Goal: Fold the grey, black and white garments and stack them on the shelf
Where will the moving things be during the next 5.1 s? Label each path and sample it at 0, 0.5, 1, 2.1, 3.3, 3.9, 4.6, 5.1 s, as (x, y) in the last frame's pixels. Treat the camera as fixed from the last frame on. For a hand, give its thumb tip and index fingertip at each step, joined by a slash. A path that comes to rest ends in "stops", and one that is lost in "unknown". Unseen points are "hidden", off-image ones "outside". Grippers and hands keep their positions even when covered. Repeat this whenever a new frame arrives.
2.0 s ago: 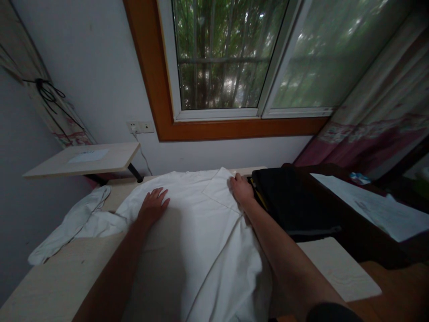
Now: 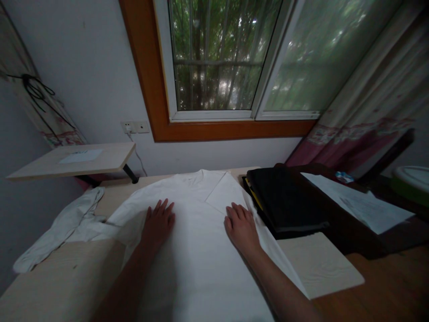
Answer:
left hand: (172, 216)/(174, 205) (172, 215)/(174, 205) (163, 214)/(164, 205) (147, 213)/(146, 204) (143, 211)/(143, 208) (144, 210)/(146, 201) (170, 196)/(168, 188) (170, 190)/(166, 182)
right hand: (229, 218)/(227, 208) (221, 195)/(218, 193) (231, 195)/(225, 192) (232, 201)/(230, 195) (232, 194)/(232, 190) (232, 192)/(233, 188) (217, 187)/(219, 179) (217, 185)/(220, 177)

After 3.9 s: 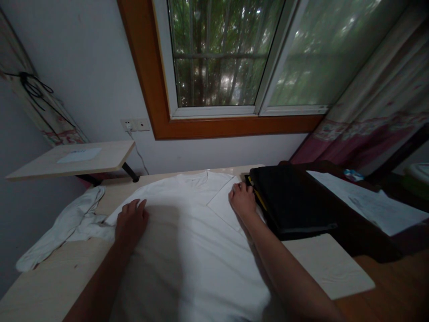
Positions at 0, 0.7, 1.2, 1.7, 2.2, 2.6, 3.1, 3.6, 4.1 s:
left hand: (144, 210)/(146, 201) (170, 195)/(168, 187) (171, 189)/(167, 181) (170, 189)/(167, 181) (183, 190)/(181, 181) (173, 187)/(170, 179) (173, 188)/(170, 180) (170, 200)/(166, 190) (169, 202)/(166, 191)
right hand: (234, 192)/(236, 187) (219, 186)/(221, 178) (219, 184)/(222, 176) (221, 183)/(226, 175) (222, 183)/(226, 176) (223, 183)/(226, 175) (221, 190)/(223, 181) (224, 190)/(226, 181) (229, 201)/(232, 191)

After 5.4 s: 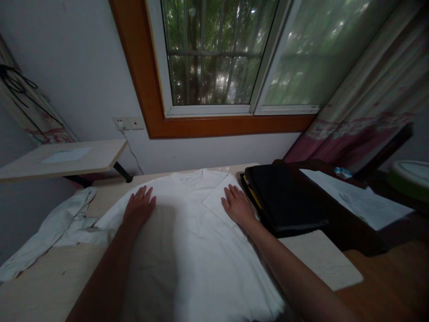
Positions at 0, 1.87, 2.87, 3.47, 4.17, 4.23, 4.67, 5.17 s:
left hand: (153, 199)/(151, 189) (121, 219)/(123, 220) (156, 223)/(158, 209) (164, 226)/(166, 210) (158, 194)/(153, 185) (157, 194)/(152, 185) (155, 196)/(155, 188) (158, 198)/(156, 188)
right hand: (224, 199)/(226, 189) (218, 204)/(221, 193) (234, 194)/(232, 190) (234, 187)/(232, 184) (217, 188)/(221, 180) (219, 188)/(222, 180) (219, 188)/(223, 180) (207, 194)/(206, 185)

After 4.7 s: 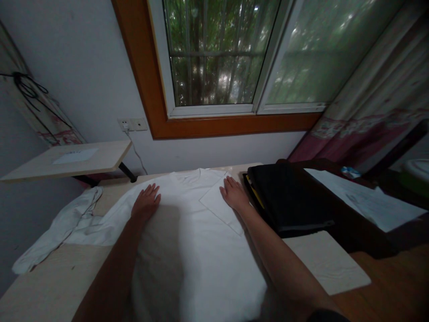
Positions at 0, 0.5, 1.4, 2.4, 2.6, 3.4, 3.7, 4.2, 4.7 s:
left hand: (158, 196)/(158, 188) (161, 198)/(159, 188) (161, 198)/(159, 188) (157, 213)/(158, 202) (156, 218)/(159, 206) unknown
right hand: (222, 188)/(225, 180) (210, 193)/(208, 185) (212, 178)/(213, 174) (224, 189)/(223, 181) stops

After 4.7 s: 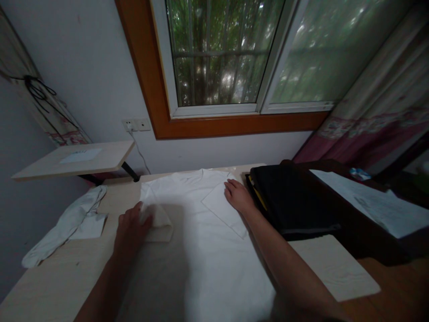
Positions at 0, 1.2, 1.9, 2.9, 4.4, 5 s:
left hand: (149, 216)/(143, 204) (155, 226)/(161, 215) (128, 244)/(138, 226) (123, 241)/(127, 236) (160, 192)/(154, 185) (161, 192)/(157, 183)
right hand: (228, 190)/(225, 183) (228, 191)/(224, 184) (173, 229)/(168, 224) (177, 205)/(175, 203) (223, 194)/(224, 186) unknown

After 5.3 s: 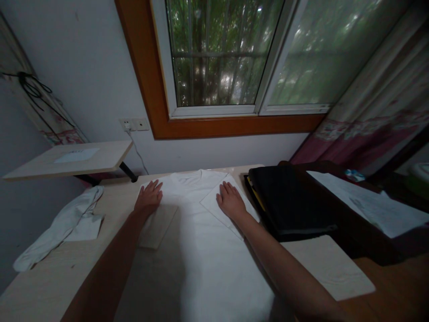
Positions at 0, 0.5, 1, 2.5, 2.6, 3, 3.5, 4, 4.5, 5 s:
white T-shirt: (192, 244) (192, 242) (192, 242) (192, 243) (193, 244) (193, 242) (191, 234) stops
left hand: (160, 192)/(162, 184) (168, 189)/(166, 181) (166, 189)/(165, 181) (129, 224)/(129, 214) (129, 225)/(129, 215) (130, 222)/(132, 214) (137, 204)/(144, 198) (140, 195)/(146, 190) (140, 192)/(145, 187) (137, 203)/(135, 194)
right hand: (219, 196)/(221, 186) (207, 185)/(208, 177) (216, 186)/(219, 178) (240, 208)/(235, 199) (240, 209)/(235, 200) (243, 208)/(235, 199) (237, 193)/(232, 187) (232, 182)/(228, 179) (231, 179)/(229, 176) (231, 186)/(232, 180)

